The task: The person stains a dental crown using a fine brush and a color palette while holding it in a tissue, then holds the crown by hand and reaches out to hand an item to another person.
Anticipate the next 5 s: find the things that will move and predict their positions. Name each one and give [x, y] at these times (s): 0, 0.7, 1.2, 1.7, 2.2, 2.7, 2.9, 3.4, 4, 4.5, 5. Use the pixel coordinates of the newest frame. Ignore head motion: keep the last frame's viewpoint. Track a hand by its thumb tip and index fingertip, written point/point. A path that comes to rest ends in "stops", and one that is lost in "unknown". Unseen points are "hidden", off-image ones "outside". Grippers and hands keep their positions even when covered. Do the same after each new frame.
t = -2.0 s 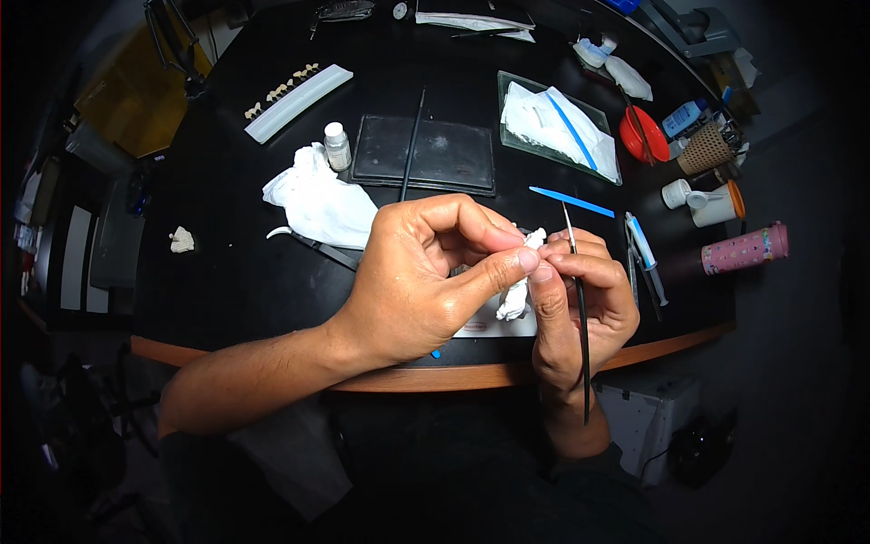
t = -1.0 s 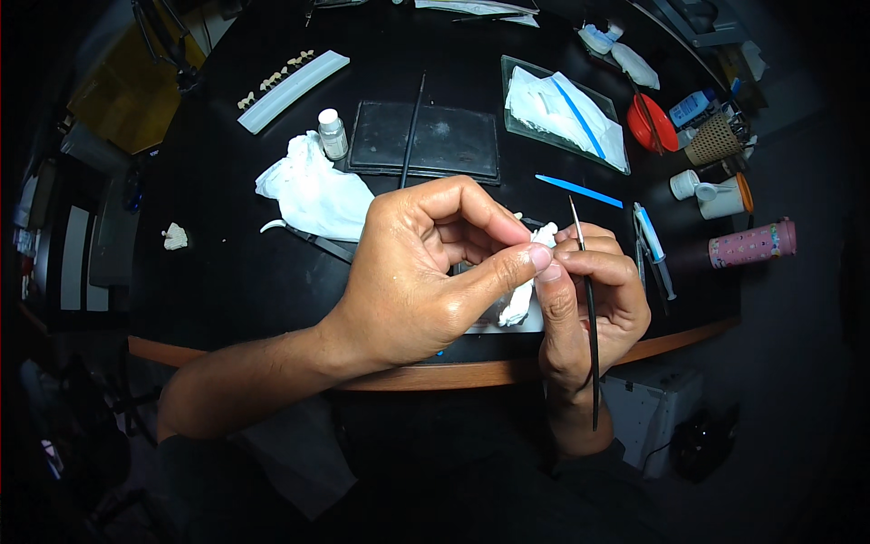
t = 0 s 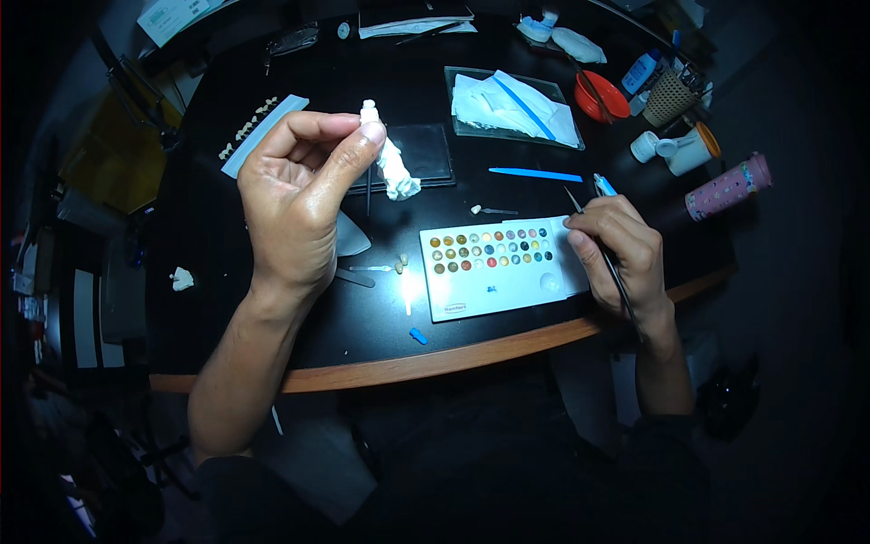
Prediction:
fine black-handled brush: [609, 262] [589, 281] [547, 283] [522, 273] [544, 303] stops
twisted white tissue with dental crown: [389, 155] [380, 155] [370, 146] [371, 138] [374, 144] [396, 167] [413, 176] [438, 214] [439, 219] stops
tooth shade tab on a metal stem: [491, 211] [491, 211] [491, 211] [491, 211] [491, 211] [487, 193] [484, 185] [479, 205] [464, 194] [457, 190] [458, 190]
left hand: [369, 134]/[363, 123] [366, 125]/[361, 119] [357, 117]/[354, 112] [363, 114]/[360, 105] [366, 123]/[360, 115] [390, 145]/[376, 136] [407, 157]/[391, 141] [440, 198]/[424, 179] [438, 204]/[425, 189] [436, 203]/[427, 184] [443, 206]/[432, 187]
right hand: [574, 233]/[576, 224] [602, 270]/[593, 266] [560, 235]/[558, 233] [533, 231]/[544, 226] [527, 186]/[532, 182] [484, 199]/[479, 193] [482, 171]/[481, 166] [479, 200]/[471, 182] [470, 204]/[461, 183] [468, 203]/[464, 183] [469, 205]/[472, 188]

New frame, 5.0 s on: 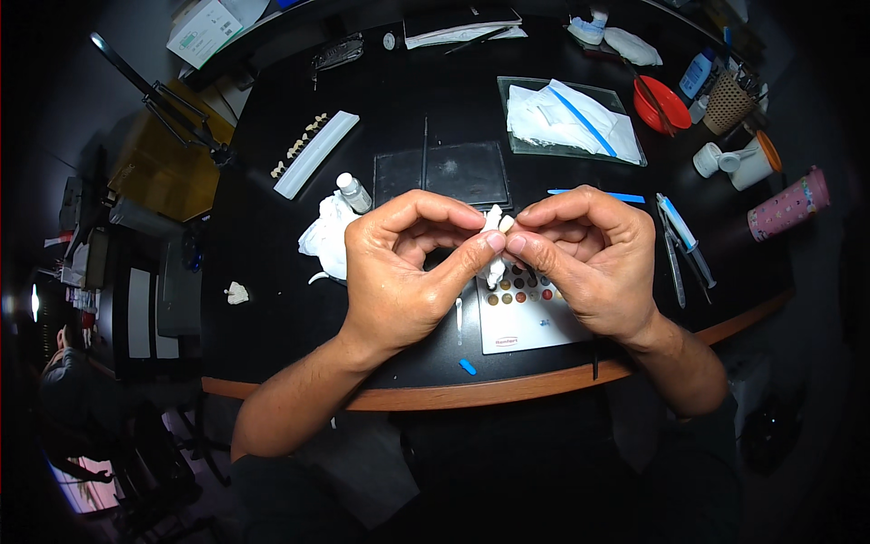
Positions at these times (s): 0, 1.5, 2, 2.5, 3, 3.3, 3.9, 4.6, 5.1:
twisted white tissue with dental crown: [495, 256] [493, 254] [494, 251] [483, 220] [463, 211] [434, 173] [424, 173] [403, 273] [320, 386]
tooth shade tab on a metal stem: [507, 227] [508, 226] [527, 225] [533, 224] [514, 201] [496, 224] hidden hidden hidden
left hand: [493, 242]/[481, 221] [493, 242]/[480, 224] [491, 238]/[479, 223] [487, 191]/[469, 189] [463, 176]/[448, 175] [426, 142]/[411, 144] [416, 134]/[407, 148] [384, 244]/[377, 240] [290, 368]/[282, 361]
right hand: [520, 242]/[523, 224] [521, 242]/[522, 225] [533, 236]/[534, 219] [548, 214]/[552, 198] [525, 190]/[528, 171] [511, 201]/[507, 195] [599, 234]/[599, 224] [684, 280]/[685, 276] [663, 287]/[664, 284]

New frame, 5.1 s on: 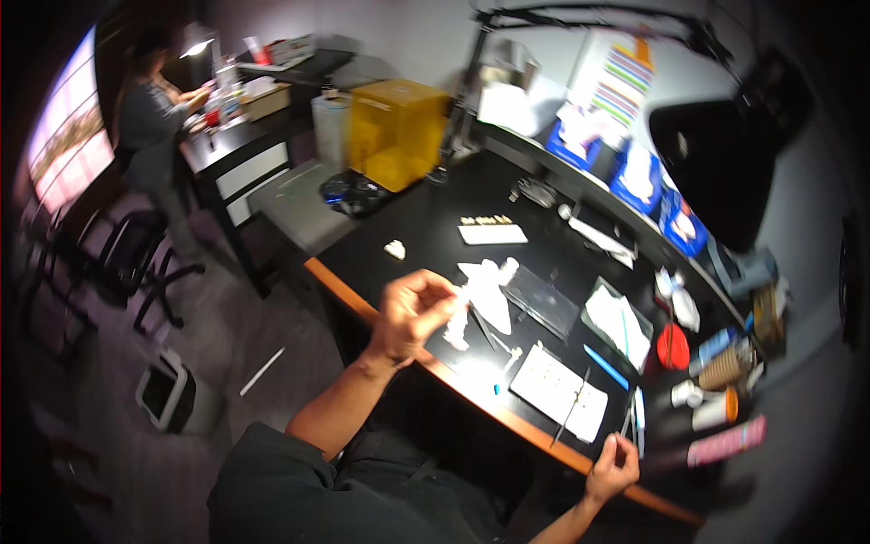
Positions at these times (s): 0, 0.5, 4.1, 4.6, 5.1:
twisted white tissue with dental crown: [458, 322] [465, 326] [508, 396] [524, 403] [532, 406]
left hand: [456, 302]/[456, 296] [463, 311]/[459, 308] [500, 381]/[493, 375] [518, 390]/[509, 383] [525, 393]/[520, 386]

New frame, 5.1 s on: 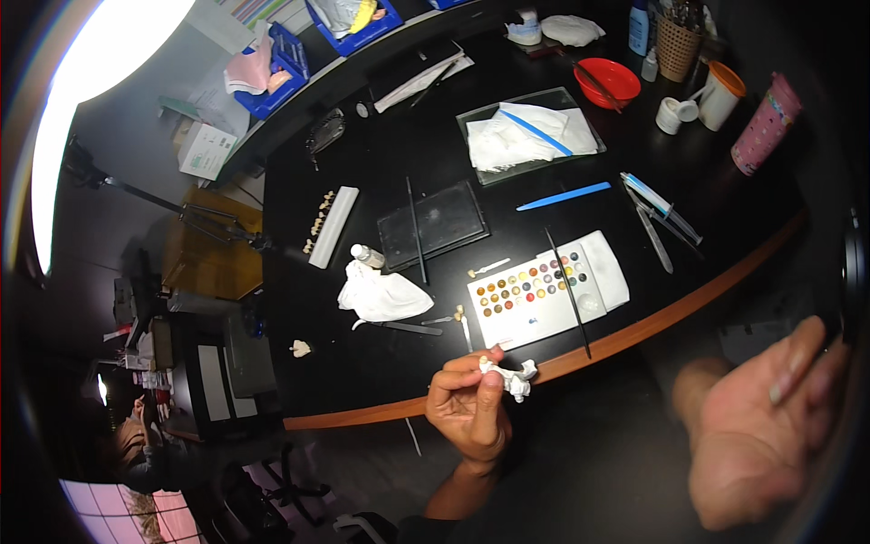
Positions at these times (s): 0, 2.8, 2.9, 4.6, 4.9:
twisted white tissue with dental crown: [508, 377] [515, 370] [516, 373] [486, 385] [497, 385]
left hand: [488, 375]/[475, 376] [494, 364]/[483, 367] [497, 364]/[487, 366] [467, 368]/[460, 370] [482, 368]/[471, 371]

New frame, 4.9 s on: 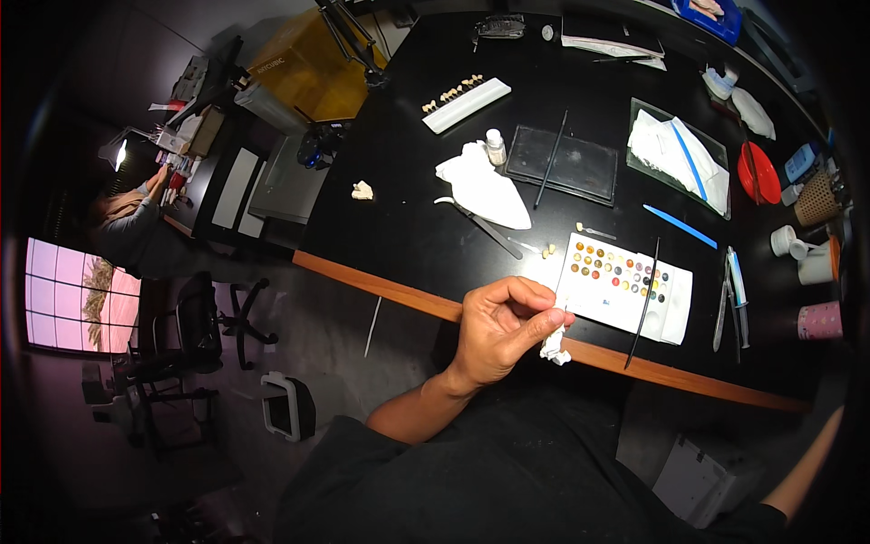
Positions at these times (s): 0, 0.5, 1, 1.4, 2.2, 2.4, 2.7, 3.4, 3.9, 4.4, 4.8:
fine black-handled brush: [647, 301] [647, 301] [647, 301] [647, 301] [647, 301] [647, 301] [644, 301] [665, 299] [707, 336] [632, 330] [629, 352]
twisted white tissue with dental crown: [555, 339] [554, 336] [558, 331] [551, 335] [527, 336] [519, 327] [524, 330] [539, 322] [558, 346] [548, 344] [541, 339]
left hand: [552, 314]/[542, 311] [552, 310]/[543, 307] [554, 308]/[546, 304] [547, 317]/[543, 308] [520, 322]/[512, 310] [508, 310]/[502, 299] [514, 312]/[506, 302] [531, 300]/[529, 284] [548, 332]/[547, 322] [545, 315]/[543, 316] [537, 304]/[537, 312]

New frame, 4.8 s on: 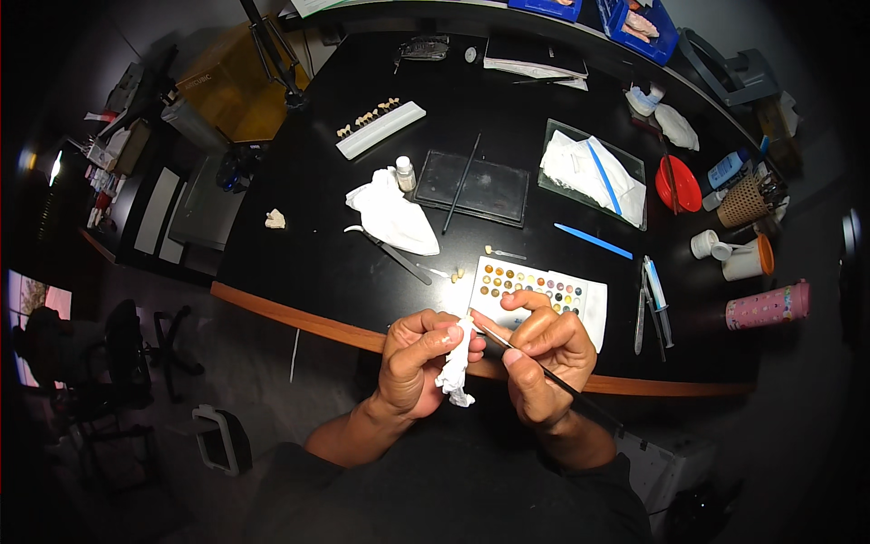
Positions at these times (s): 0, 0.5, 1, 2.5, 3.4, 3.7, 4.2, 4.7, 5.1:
fine black-handled brush: [544, 370] [540, 381] [546, 415] [538, 414] [533, 423] [532, 422] [533, 422] [532, 421] [529, 416]
left hand: [449, 328]/[450, 336] [449, 338]/[453, 341] [446, 365]/[443, 363] [454, 371]/[432, 375] [457, 374]/[433, 380] [458, 374]/[433, 380] [459, 374]/[434, 380] [455, 371]/[435, 374] [451, 362]/[439, 361]
right hand: [511, 350]/[527, 349] [504, 357]/[525, 362] [497, 390]/[522, 395] [498, 388]/[521, 393] [492, 395]/[516, 400] [493, 395]/[518, 400] [494, 394]/[518, 399] [494, 389]/[519, 395] [492, 380]/[517, 389]

